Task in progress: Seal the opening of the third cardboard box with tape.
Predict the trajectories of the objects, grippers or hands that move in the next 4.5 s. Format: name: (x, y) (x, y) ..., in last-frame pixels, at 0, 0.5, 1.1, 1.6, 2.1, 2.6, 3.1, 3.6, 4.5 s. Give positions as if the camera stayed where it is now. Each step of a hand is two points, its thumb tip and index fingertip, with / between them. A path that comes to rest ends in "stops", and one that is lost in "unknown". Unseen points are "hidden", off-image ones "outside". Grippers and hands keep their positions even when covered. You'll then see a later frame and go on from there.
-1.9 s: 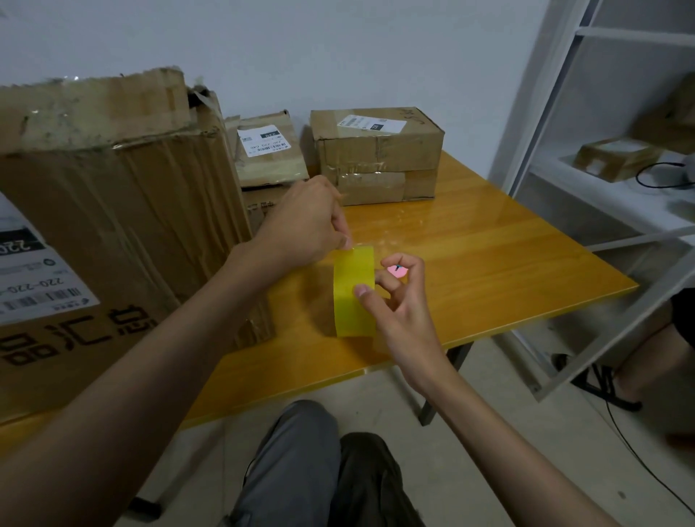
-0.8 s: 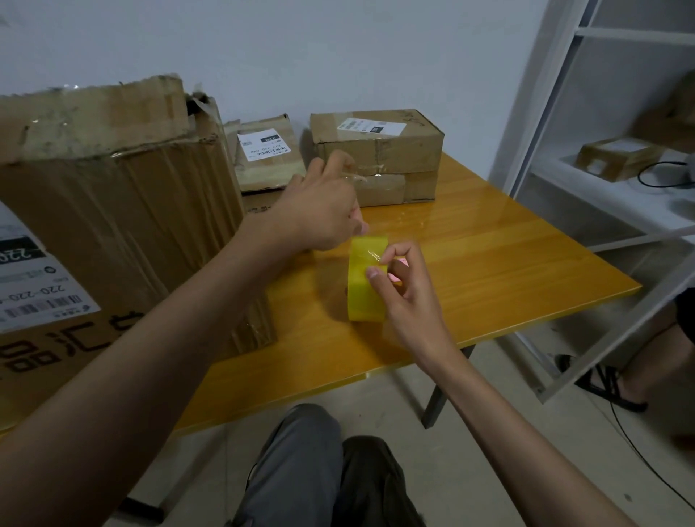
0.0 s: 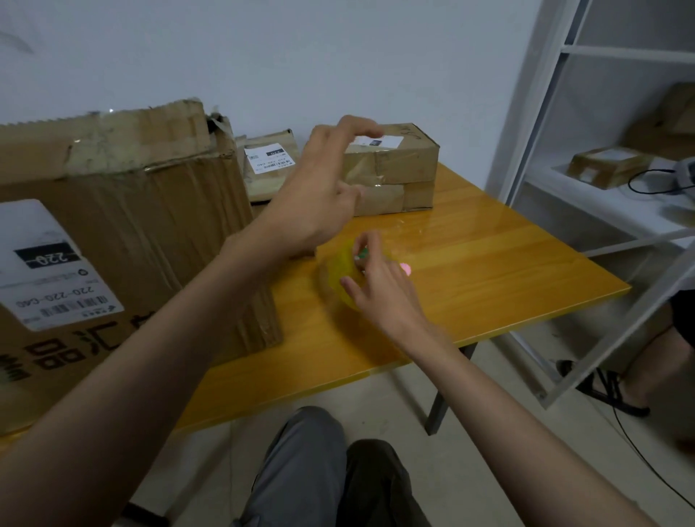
yellow tape roll: (347, 274) (364, 288) stops
short piece of clear tape: (367, 196) (343, 196) (89, 246) outside outside outside outside outside outside
left hand: (359, 189)/(381, 134) (330, 203)/(330, 120) (65, 247)/outside outside outside outside outside outside outside
right hand: (341, 280)/(356, 252) (398, 205)/(363, 223) (124, 272)/(132, 273) outside/(2, 380) outside outside outside outside/(14, 359) outside

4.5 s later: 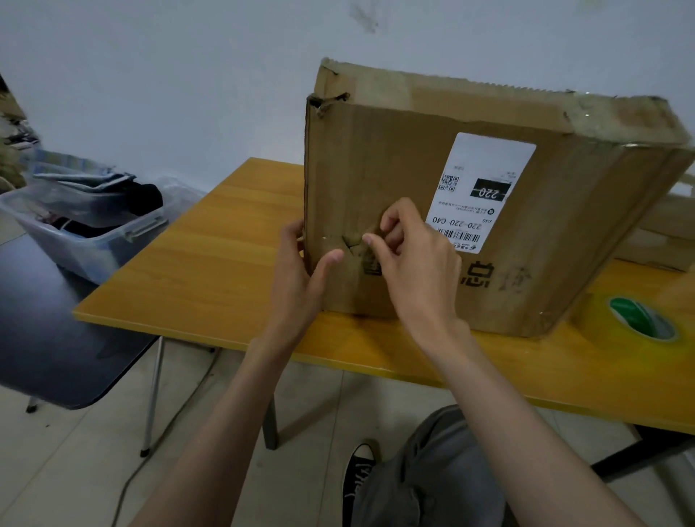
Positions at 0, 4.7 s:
large flat cardboard box with Chinese print: (469, 209) (482, 95)
left hand: (341, 248)/(313, 220) outside/(464, 77)
right hand: (365, 233)/(386, 229) (518, 135)/(521, 147)

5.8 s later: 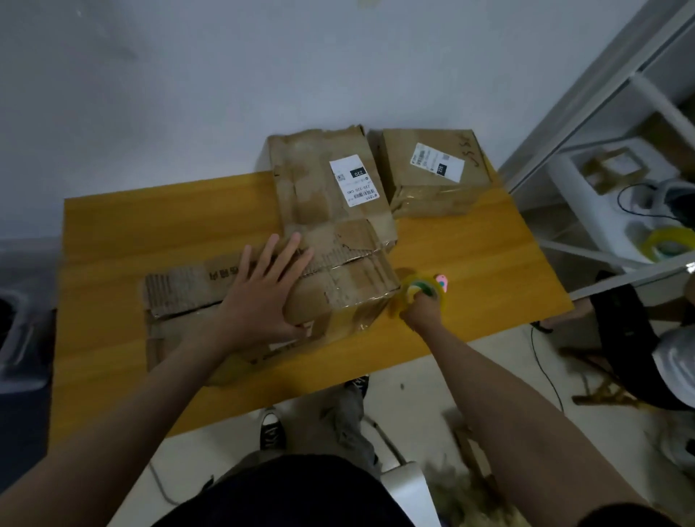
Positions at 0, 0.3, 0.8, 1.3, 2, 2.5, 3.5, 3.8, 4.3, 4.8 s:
yellow tape roll: (421, 293) (421, 293) (411, 226) (270, 256) (251, 258) (256, 254) (387, 325) (379, 341) (365, 344) (360, 342)
large flat cardboard box with Chinese print: (271, 301) (271, 303) (272, 310) (276, 315) stops
left hand: (313, 331)/(307, 251) (312, 337)/(309, 254) (322, 339)/(311, 253) (249, 210)/(266, 203) (254, 219)/(263, 214) (245, 206)/(246, 213) (350, 227)/(351, 233) (339, 202)/(338, 210) (325, 227)/(327, 231) (325, 237)/(325, 242)
right hand: (405, 313)/(412, 308) (410, 313)/(410, 310) (417, 232)/(414, 227) (284, 245)/(282, 233) (253, 250)/(261, 241) (250, 285)/(268, 262) (366, 311)/(396, 313) (363, 323)/(389, 325) (343, 332)/(374, 336) (338, 335)/(369, 328)

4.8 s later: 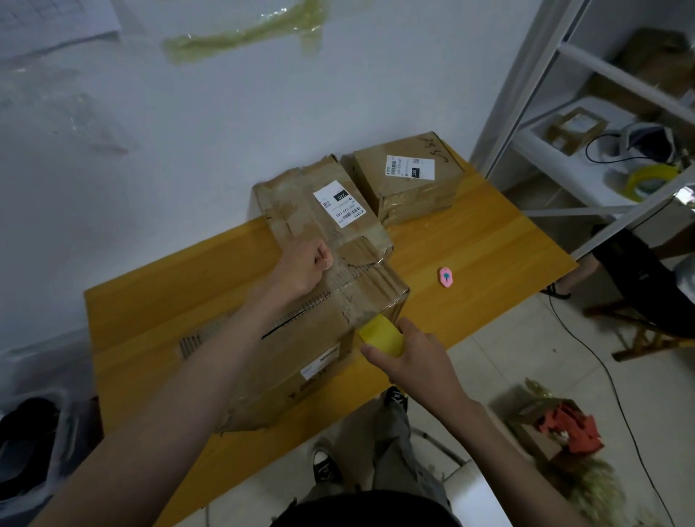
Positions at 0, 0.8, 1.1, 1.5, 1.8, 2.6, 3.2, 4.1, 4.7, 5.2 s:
yellow tape roll: (383, 342) (382, 344) (383, 345) (386, 349) (391, 358) (246, 358) (160, 338) (297, 302) (314, 305) (313, 302)
large flat cardboard box with Chinese print: (302, 340) (300, 339) (300, 339) (300, 340) (299, 339) (172, 432) (242, 412) (275, 410) (265, 400) (262, 399)
left hand: (327, 259)/(328, 263) (330, 270)/(336, 266) (346, 303)/(346, 267) (351, 351)/(352, 277) (345, 348)/(348, 275) (203, 383)/(171, 321) (159, 377)/(158, 359) (182, 386)/(184, 379) (167, 356)/(191, 360) (174, 342)/(193, 357)
right hand: (362, 341)/(388, 329) (359, 346)/(385, 336) (361, 347)/(386, 331) (363, 358)/(388, 347) (373, 391)/(389, 362) (245, 377)/(258, 360) (168, 351)/(161, 311) (314, 303)/(301, 278) (327, 307)/(315, 284) (310, 302)/(320, 282)

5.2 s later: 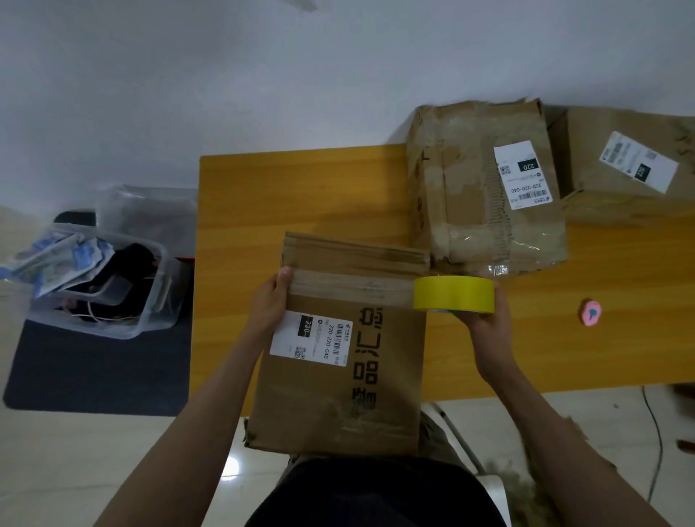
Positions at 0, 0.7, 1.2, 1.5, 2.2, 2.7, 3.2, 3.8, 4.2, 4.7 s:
yellow tape roll: (454, 294) (453, 295) (450, 293) (436, 292) (492, 304) (454, 307) (449, 306) (442, 262) (334, 244) (313, 251)
large flat cardboard box with Chinese print: (341, 348) (343, 348) (346, 347) (348, 348) (348, 347) (340, 347) (339, 347) (336, 343) (360, 364) (339, 368)
left hand: (287, 266)/(297, 285) (311, 279)/(299, 283) (357, 277)/(304, 234) (397, 274)/(376, 230) (390, 264)/(377, 244) (299, 259)/(280, 269) (287, 264)/(294, 297) (264, 269)/(278, 294) (292, 280)/(290, 273) (312, 190)/(315, 212)
right hand: (453, 296)/(470, 275) (445, 297)/(440, 295) (441, 298)/(435, 295) (436, 297)/(428, 289) (501, 301)/(505, 285) (450, 316)/(450, 306) (417, 307)/(414, 309) (422, 281)/(428, 271) (349, 251)/(364, 229) (322, 255)/(342, 228)

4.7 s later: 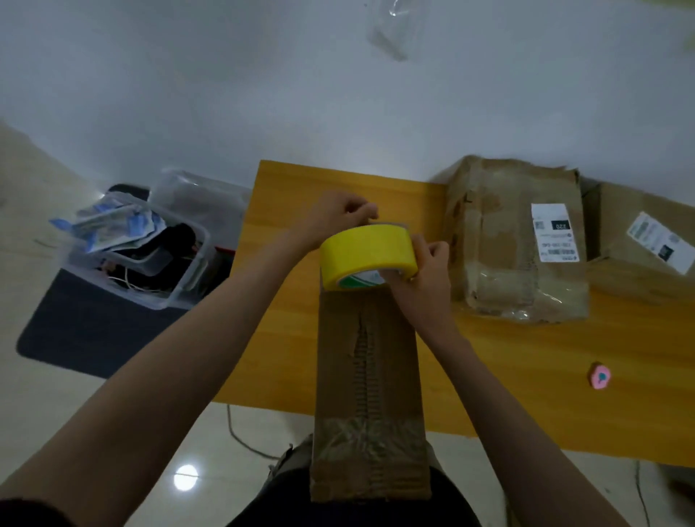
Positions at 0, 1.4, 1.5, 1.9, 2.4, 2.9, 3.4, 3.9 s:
yellow tape roll: (368, 258) (455, 279) (444, 283) (439, 289) (330, 273) (300, 281) (301, 288) (427, 288)
large flat cardboard box with Chinese print: (368, 369) (362, 360) (363, 360) (363, 358) (293, 363) (318, 358) (333, 356) (339, 350)
left hand: (373, 206)/(370, 225) (395, 224)/(359, 241) (396, 223)/(363, 241) (398, 226)/(370, 234) (279, 220)/(268, 234) (288, 236)/(288, 252) (304, 247)/(293, 263) (307, 244)/(296, 260)
right hand: (379, 261)/(396, 243) (477, 280)/(477, 264) (461, 288)/(461, 267) (444, 287)/(453, 273) (335, 286)/(348, 266) (311, 302)/(322, 276) (316, 308)/(321, 281) (446, 296)/(440, 268)

